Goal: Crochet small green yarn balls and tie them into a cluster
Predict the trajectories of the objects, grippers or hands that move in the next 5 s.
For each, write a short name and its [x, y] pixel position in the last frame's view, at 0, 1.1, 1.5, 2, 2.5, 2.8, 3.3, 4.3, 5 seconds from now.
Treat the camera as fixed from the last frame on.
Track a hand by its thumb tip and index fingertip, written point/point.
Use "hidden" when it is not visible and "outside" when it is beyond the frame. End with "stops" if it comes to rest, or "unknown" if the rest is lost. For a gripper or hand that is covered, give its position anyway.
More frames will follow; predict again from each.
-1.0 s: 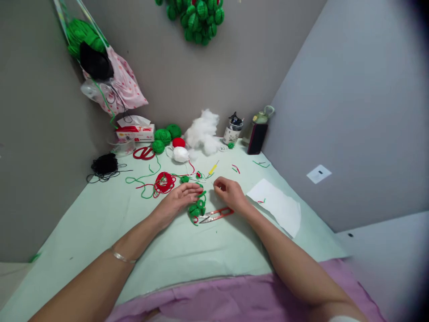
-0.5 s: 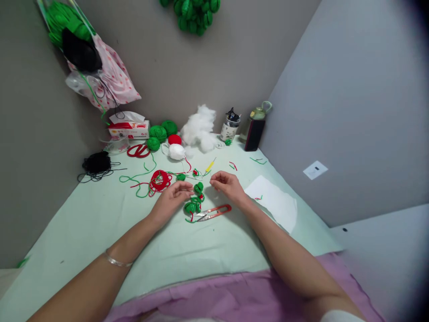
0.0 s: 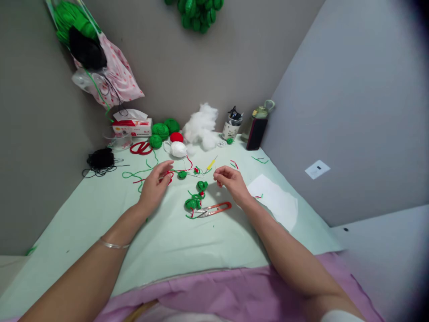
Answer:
small green crocheted ball with yarn tail: [182, 175] [173, 170] [198, 189] [219, 170] [205, 183] [217, 170] [170, 176] hidden hidden
left hand: [173, 175]/[175, 164] [171, 163]/[175, 171] [199, 187]/[196, 189] [179, 185]/[177, 187] [207, 200]/[208, 188] [192, 182]/[195, 195] [171, 165]/[177, 172] [187, 177]/[192, 180] [193, 193]/[200, 177]
right hand: [213, 175]/[216, 176] [214, 174]/[216, 177] [200, 200]/[199, 202] [222, 168]/[221, 170] [212, 182]/[212, 183] [220, 168]/[220, 169] [217, 173]/[218, 175] [188, 209]/[188, 211] [199, 186]/[200, 192]

